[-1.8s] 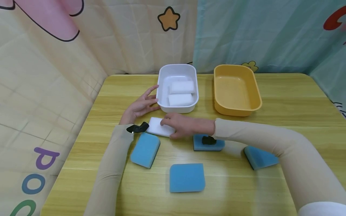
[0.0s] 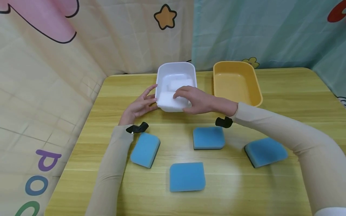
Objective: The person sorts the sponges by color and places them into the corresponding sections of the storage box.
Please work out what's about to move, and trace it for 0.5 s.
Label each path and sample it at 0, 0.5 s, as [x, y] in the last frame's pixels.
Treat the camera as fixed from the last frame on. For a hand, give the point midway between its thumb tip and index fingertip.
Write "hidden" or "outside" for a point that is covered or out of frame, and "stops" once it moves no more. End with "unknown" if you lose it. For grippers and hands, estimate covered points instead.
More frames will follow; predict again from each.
white rectangular sponge: [172, 101] [174, 94]
right hand: [177, 104] [179, 95]

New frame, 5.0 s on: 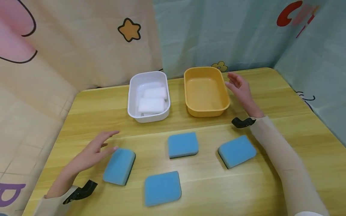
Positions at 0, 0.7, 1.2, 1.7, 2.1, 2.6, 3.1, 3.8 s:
blue scouring sponge: [119, 166] [120, 166] [120, 167] [122, 163] [126, 158] [135, 148] [151, 137] [167, 117]
left hand: [117, 139] [122, 166] [121, 170] [123, 165] [126, 161] [135, 150] [151, 139] [167, 119]
right hand: [227, 77] [221, 83] stops

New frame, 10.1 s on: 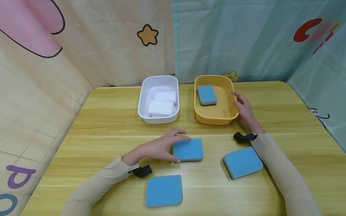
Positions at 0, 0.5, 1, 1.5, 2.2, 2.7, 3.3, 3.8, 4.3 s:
blue scouring sponge: [188, 149] [188, 149] [189, 150] [188, 151] [189, 150] [191, 148] [195, 141] [195, 129] [200, 120]
left hand: [184, 151] [185, 156] [184, 156] [185, 156] [186, 155] [187, 152] [190, 145] [191, 134] [195, 125]

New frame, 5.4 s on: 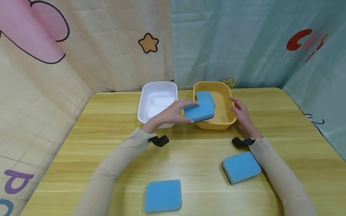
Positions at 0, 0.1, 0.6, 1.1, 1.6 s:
blue scouring sponge: [198, 111] [199, 110] [203, 105] [204, 101] [206, 99]
left hand: [196, 114] [196, 112] [201, 107] [202, 104] [204, 102]

